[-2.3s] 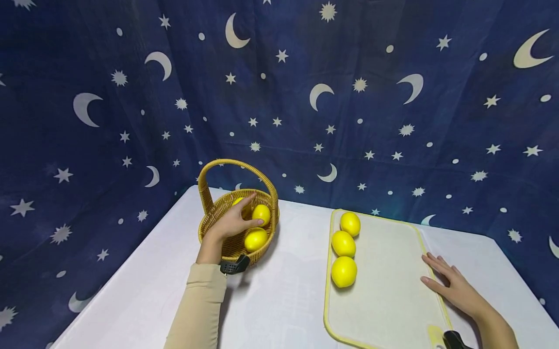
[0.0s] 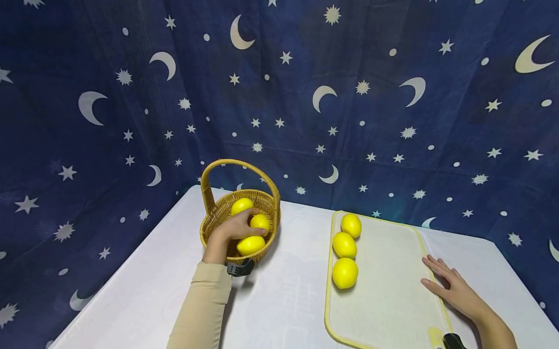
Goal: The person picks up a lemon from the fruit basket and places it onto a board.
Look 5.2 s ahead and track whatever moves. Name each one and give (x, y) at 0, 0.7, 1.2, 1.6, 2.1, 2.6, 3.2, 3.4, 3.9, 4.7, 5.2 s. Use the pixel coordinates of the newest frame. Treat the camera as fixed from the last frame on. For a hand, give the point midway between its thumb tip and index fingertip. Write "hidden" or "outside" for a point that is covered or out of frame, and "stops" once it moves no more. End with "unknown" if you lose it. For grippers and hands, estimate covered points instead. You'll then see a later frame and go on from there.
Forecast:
yellow lemon: (259, 224) (261, 223) (261, 215) (253, 206) (255, 205) (270, 219) (311, 222) (331, 227) (358, 258) (362, 237) (377, 242)
left hand: (264, 224) (265, 222) (264, 215) (255, 204) (258, 206) (278, 222) (323, 224) (340, 227) (368, 262) (371, 239) (384, 244)

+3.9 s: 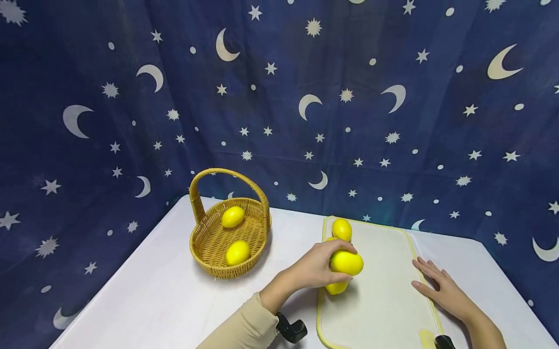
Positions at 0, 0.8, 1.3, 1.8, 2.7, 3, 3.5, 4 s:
yellow lemon: (347, 263) (356, 243) (370, 244) (370, 249) (374, 246) (376, 245) (374, 239) (375, 238)
left hand: (357, 267) (360, 243) (374, 247) (371, 254) (370, 252) (372, 252) (370, 247) (368, 244)

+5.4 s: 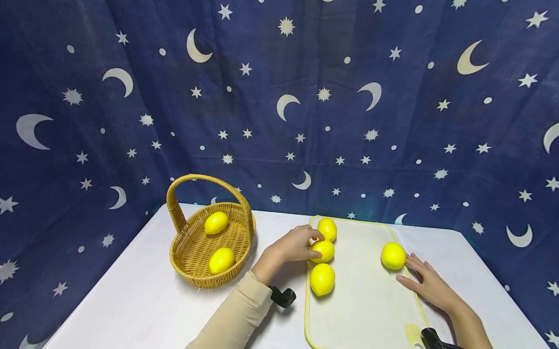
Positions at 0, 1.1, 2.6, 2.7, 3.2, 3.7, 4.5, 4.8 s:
yellow lemon: (216, 223) (216, 223) (216, 223) (216, 223) (216, 223) (216, 223) (220, 227) (226, 227)
left hand: (324, 250) (324, 253) (242, 209) (226, 204) (214, 205) (218, 220) (220, 225) (221, 226)

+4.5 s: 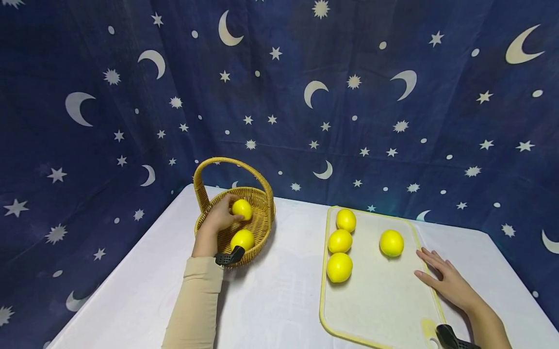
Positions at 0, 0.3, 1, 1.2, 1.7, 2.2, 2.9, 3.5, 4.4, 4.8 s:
yellow lemon: (241, 210) (247, 211) (252, 217) (252, 218) (252, 219) (255, 214) (248, 211) (252, 221) (343, 240) (367, 249)
left hand: (241, 208) (242, 209) (254, 213) (253, 217) (257, 218) (259, 214) (253, 210) (256, 223) (347, 244) (373, 254)

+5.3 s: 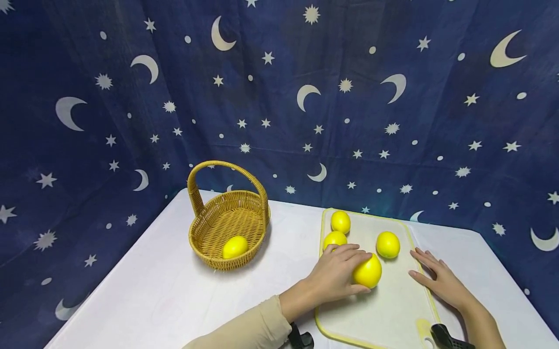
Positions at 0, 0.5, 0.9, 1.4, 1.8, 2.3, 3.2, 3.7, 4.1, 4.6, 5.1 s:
yellow lemon: (235, 247) (235, 247) (235, 247) (235, 247) (235, 247) (235, 247) (235, 247) (235, 247) (238, 244) (246, 228) (239, 211)
left hand: (373, 274) (374, 280) (371, 281) (371, 282) (371, 279) (371, 278) (257, 237) (245, 243) (247, 244) (253, 230) (248, 212)

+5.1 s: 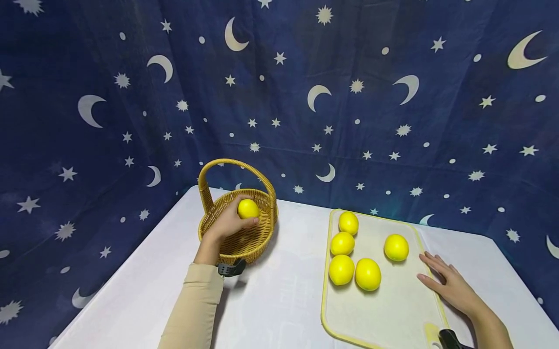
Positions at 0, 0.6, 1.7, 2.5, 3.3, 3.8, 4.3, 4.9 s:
yellow lemon: (248, 209) (249, 206) (251, 208) (352, 255) (395, 274) (396, 278) (397, 284) (397, 286)
left hand: (256, 210) (252, 199) (255, 213) (360, 258) (403, 276) (404, 281) (404, 287) (406, 292)

